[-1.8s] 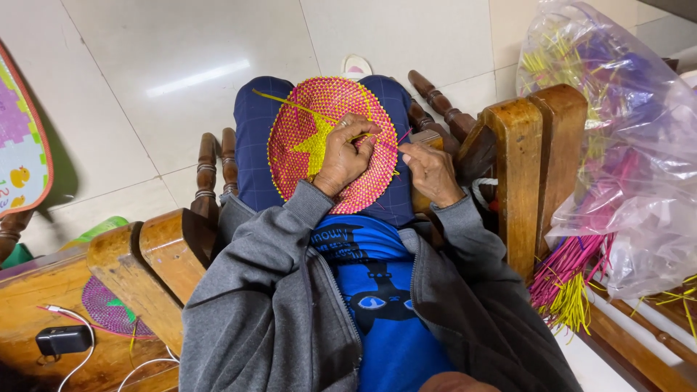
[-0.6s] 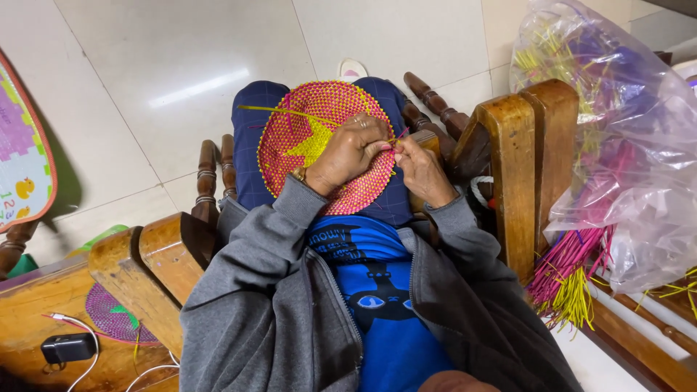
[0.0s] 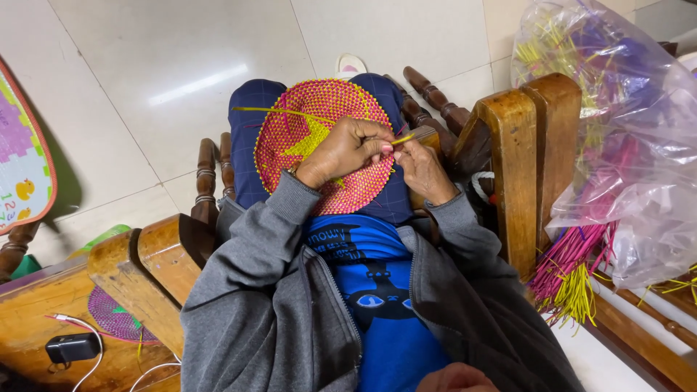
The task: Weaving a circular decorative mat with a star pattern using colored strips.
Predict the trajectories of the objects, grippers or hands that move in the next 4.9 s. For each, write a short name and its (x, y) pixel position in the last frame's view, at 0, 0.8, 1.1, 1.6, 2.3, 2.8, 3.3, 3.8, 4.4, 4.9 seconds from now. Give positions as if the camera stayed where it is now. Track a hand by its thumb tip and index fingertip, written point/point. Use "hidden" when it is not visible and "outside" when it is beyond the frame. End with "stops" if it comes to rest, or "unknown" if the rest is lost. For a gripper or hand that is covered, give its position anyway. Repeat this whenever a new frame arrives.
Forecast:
long yellow weaving strip: (316, 118) (306, 115) (305, 114) (302, 114) (298, 118) (317, 120) (393, 152) (390, 153) (400, 174) (413, 172)
left hand: (390, 148)/(398, 143) (370, 143)/(370, 145) (366, 140)/(370, 143) (365, 141)/(369, 144) (376, 145)/(370, 139) (374, 153)/(376, 129) (374, 151)/(367, 129) (423, 257)/(428, 249) (471, 292)/(501, 287) (370, 173)/(378, 149)
right hand: (398, 151)/(394, 151) (396, 149)/(393, 148) (396, 149)/(393, 150) (395, 149)/(391, 153) (399, 149)/(392, 148) (423, 170)/(401, 152) (480, 204)/(469, 180) (395, 159)/(399, 156) (394, 166)/(396, 168) (439, 188)/(437, 190)

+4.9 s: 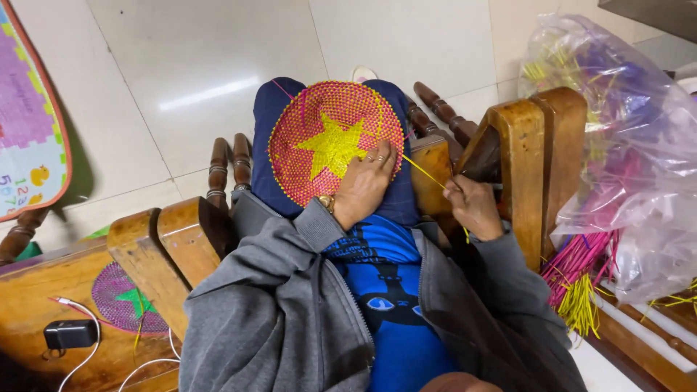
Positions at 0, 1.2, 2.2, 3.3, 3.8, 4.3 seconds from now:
long yellow weaving strip: (425, 173) (454, 188) (431, 178) (408, 164) (398, 177) (389, 189)
thin metal weaving needle: hidden hidden hidden (431, 150) (412, 168) (419, 195)
left hand: (384, 170)/(394, 147) (385, 174)/(393, 150) (393, 158)/(396, 147) (390, 151)/(386, 158) (396, 163)/(393, 166) (386, 139)/(384, 142)
right hand: (450, 189)/(447, 192) (500, 219)/(497, 216) (439, 172)/(445, 165) (414, 167)/(411, 166) (423, 156)/(423, 162) (397, 193)/(396, 194)

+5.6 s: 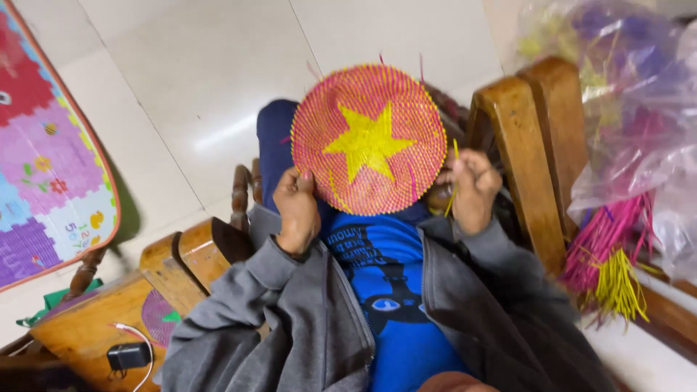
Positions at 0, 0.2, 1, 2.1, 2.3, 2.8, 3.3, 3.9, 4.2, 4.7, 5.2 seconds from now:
round pink woven mat with yellow star: (368, 139) (372, 143) (326, 164) (348, 150) (352, 146) (349, 143) (349, 143) (349, 143) (349, 143) (358, 145) (361, 142)
long yellow weaving strip: (454, 163) (438, 158) (378, 139) (362, 106) (361, 115) (358, 137) (355, 159) (367, 145) (372, 139) (380, 130) (380, 123)
thin metal weaving needle: hidden hidden hidden (367, 126) (406, 128) (392, 171) (432, 183) hidden hidden hidden hidden
left hand: (306, 170)/(308, 168) (309, 175)/(310, 172) (354, 186)/(330, 135) (374, 176)/(347, 117) (375, 177)/(358, 131) (363, 168)/(366, 173) (316, 138)/(322, 143) (382, 187)/(386, 192) (343, 167)/(347, 160) (359, 134)/(366, 136) (360, 131)/(366, 133)
right hand: (460, 159)/(457, 156) (442, 170)/(442, 170) (354, 168)/(359, 174) (359, 140)/(358, 141) (383, 142)/(382, 142) (372, 179)/(370, 178) (407, 189)/(405, 191) (381, 187)/(381, 190) (412, 176)/(416, 178) (382, 171)/(374, 163) (391, 165)/(379, 156)

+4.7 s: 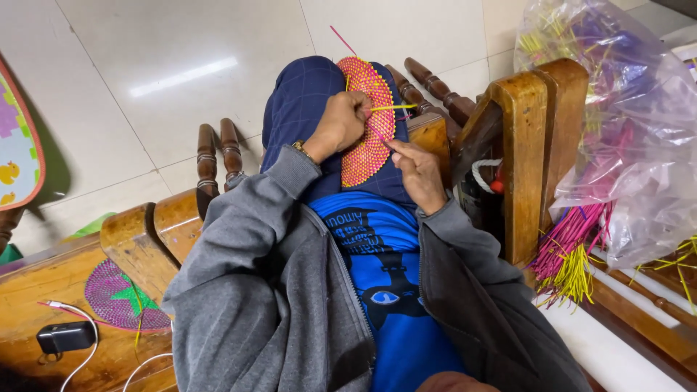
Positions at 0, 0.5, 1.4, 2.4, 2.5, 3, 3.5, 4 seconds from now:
right hand: (394, 155)/(385, 144) (399, 148)/(386, 136) (394, 140)/(383, 132) (393, 139)/(383, 129) (392, 138)/(384, 129) (392, 136)/(384, 129) (388, 134)/(383, 129) (397, 139)/(387, 130)

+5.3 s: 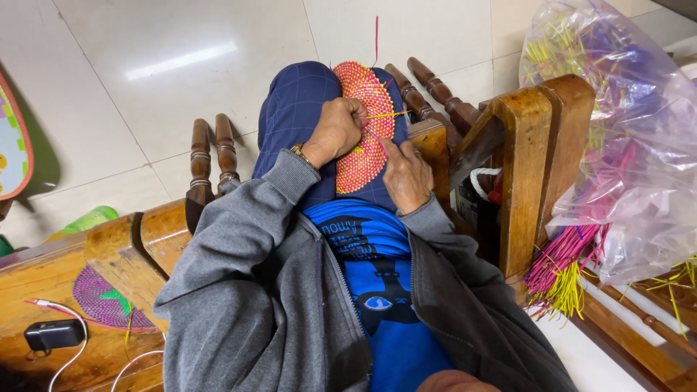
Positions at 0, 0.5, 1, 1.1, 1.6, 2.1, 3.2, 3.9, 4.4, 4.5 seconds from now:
long yellow weaving strip: (382, 115) (383, 110) (385, 152) (385, 155) (369, 155) (353, 122) (351, 121) (351, 120) hidden hidden
left hand: (365, 117)/(368, 121) (359, 111)/(366, 116) (361, 149)/(369, 152) (367, 154)/(373, 156) (362, 157)/(363, 159) (350, 129)/(357, 131) (347, 127)/(351, 133) (346, 127)/(351, 134) (351, 124)/(356, 131) (351, 124)/(357, 130)
right hand: (391, 155)/(382, 138) (386, 143)/(382, 135) (405, 152)/(411, 131) (406, 148)/(407, 142) (397, 155)/(399, 146) (391, 160)/(393, 156) (392, 157)/(392, 151) stops

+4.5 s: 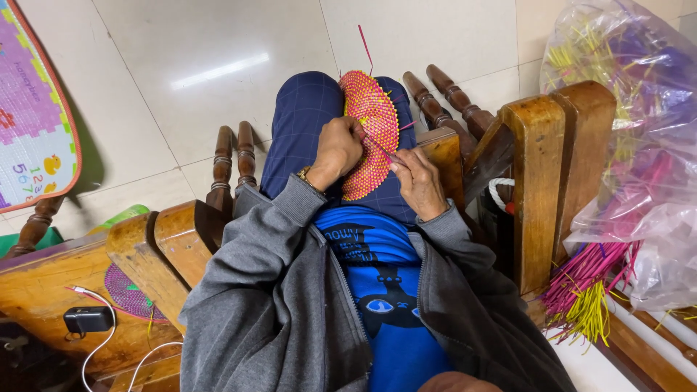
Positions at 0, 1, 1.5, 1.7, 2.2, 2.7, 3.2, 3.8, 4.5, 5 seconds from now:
long yellow weaving strip: hidden (363, 133) (345, 120) (328, 105) (331, 100) stops
thin metal weaving needle: hidden hidden hidden (442, 185) (369, 141) (369, 141) (367, 141) (368, 141) (367, 145) (366, 147)
left hand: (357, 131)/(362, 138) (338, 113)/(349, 115) (390, 161)/(388, 150) (381, 143)/(381, 142) stops
right hand: (393, 162)/(394, 156) (418, 190)/(402, 162) (441, 207)/(429, 193) (445, 200)/(438, 174) (413, 180)/(396, 162) stops

